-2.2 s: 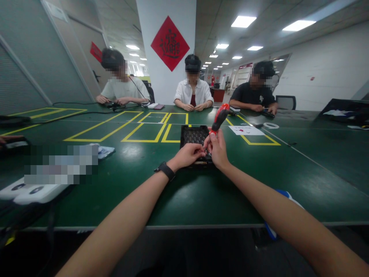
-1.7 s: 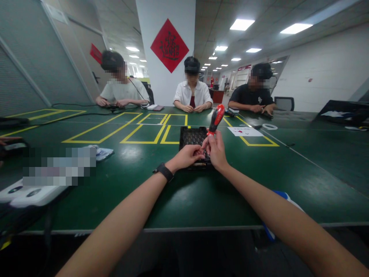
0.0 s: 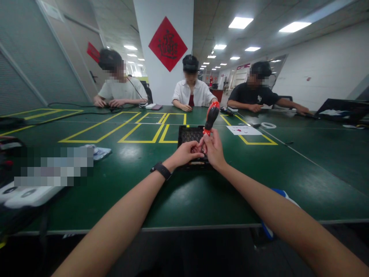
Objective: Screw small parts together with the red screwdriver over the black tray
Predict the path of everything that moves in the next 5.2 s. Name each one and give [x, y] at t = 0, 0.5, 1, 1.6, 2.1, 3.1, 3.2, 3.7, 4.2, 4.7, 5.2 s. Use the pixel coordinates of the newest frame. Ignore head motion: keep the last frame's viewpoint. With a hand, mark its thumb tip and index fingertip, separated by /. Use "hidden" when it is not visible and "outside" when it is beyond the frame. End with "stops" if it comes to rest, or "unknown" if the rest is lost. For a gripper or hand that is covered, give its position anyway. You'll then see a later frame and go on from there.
red and black screwdriver: [208, 126] [210, 126] [207, 126] [212, 128] [215, 130] [219, 130] [220, 131] [220, 130] [219, 130] [211, 131] [219, 128]
left hand: [204, 156]/[200, 153] [204, 154]/[202, 153] [203, 154]/[203, 155] [201, 152]/[202, 153] [194, 149]/[200, 145] [194, 151]/[197, 151] [194, 151]/[197, 151] [195, 151]/[197, 150] [193, 152]/[197, 149] [197, 151]/[197, 148] [202, 147]/[203, 154]
right hand: [206, 135]/[205, 131] [208, 134]/[204, 130] [209, 133]/[203, 131] [210, 134]/[206, 131] [212, 130]/[211, 131] [218, 128]/[213, 131] [218, 129]/[213, 131] [217, 130]/[213, 131] [216, 130]/[212, 131] [207, 136]/[202, 132] [219, 133]/[212, 134]

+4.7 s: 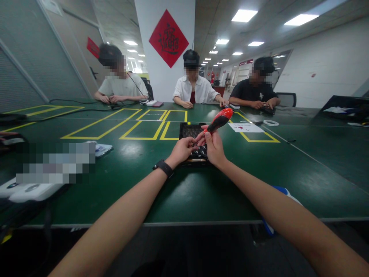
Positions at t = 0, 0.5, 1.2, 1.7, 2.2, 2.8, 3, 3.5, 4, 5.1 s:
red and black screwdriver: [212, 128] [221, 125] [218, 125] [221, 126] [235, 127] [224, 124] [218, 123] [217, 124] [214, 124] [212, 124]
left hand: [198, 149]/[198, 145] [203, 144]/[204, 151] [204, 143]/[203, 155] [204, 144]/[202, 157] [186, 139]/[187, 137] [194, 139]/[195, 137] [208, 152]/[205, 150] [206, 152]/[202, 151] stops
right hand: [208, 132]/[203, 129] [220, 130]/[213, 130] [217, 131]/[211, 132] [220, 130]/[213, 131] [232, 127]/[227, 130] [222, 125]/[218, 128] [215, 128]/[211, 128] [215, 130]/[210, 128] [214, 130]/[208, 129] [211, 130]/[206, 127]

